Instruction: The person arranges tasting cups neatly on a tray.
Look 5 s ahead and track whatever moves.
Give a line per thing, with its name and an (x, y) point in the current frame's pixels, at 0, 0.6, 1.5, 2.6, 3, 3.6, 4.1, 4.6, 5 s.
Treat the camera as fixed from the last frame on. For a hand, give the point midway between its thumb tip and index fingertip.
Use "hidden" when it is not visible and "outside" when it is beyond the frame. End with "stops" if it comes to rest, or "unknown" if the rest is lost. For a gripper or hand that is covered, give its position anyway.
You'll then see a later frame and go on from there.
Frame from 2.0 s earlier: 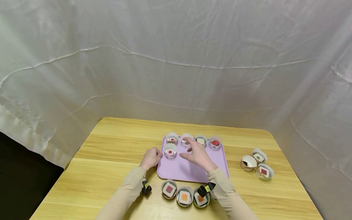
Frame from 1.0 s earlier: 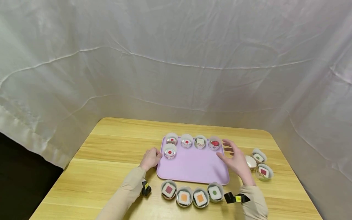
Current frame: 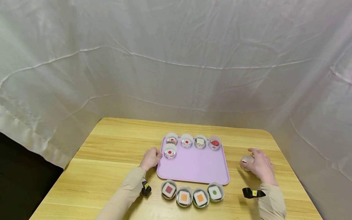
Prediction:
clear cup with triangular rice ball: (247, 163) (247, 162) (247, 162) (247, 155) (245, 153) (232, 150) (219, 149) (210, 150) (200, 149)
right hand: (245, 156) (244, 158) (244, 161) (245, 155) (242, 152) (230, 150) (218, 149) (208, 150) (198, 149)

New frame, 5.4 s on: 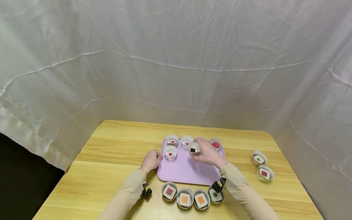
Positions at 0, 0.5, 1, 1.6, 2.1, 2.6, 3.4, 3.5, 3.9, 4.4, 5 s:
clear cup with triangular rice ball: (195, 149) (189, 148) (188, 151) (186, 153) stops
right hand: (194, 150) (189, 150) (186, 151) (185, 153) (185, 154) (185, 154) (184, 153) (184, 153) (184, 153) (186, 152) (194, 148)

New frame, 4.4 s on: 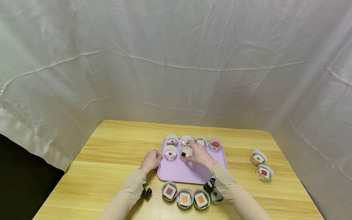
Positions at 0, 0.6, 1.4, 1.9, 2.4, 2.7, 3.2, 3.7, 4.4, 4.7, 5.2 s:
right hand: (186, 152) (194, 148) (212, 143) (236, 139) (248, 143) (249, 145) (249, 148) (251, 153) (254, 157) stops

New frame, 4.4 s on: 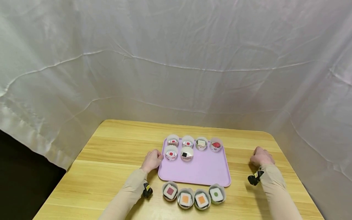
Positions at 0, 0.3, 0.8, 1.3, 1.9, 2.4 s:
clear cup with green-centered sushi: (259, 157) (259, 157) (259, 155) (257, 150) (248, 143) hidden
right hand: (255, 158) (256, 159) (256, 157) (255, 153) (245, 143) unknown

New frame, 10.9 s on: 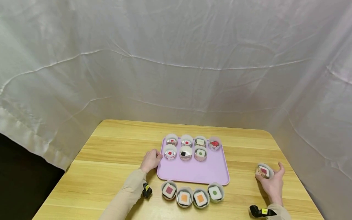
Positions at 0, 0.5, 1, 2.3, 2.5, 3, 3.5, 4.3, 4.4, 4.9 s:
clear cup with red-square sushi: (264, 171) (258, 166) (246, 160) (227, 156) (225, 155) (222, 155) (219, 156) stops
right hand: (270, 168) (265, 164) (252, 158) (231, 151) (229, 151) (227, 151) (224, 152) stops

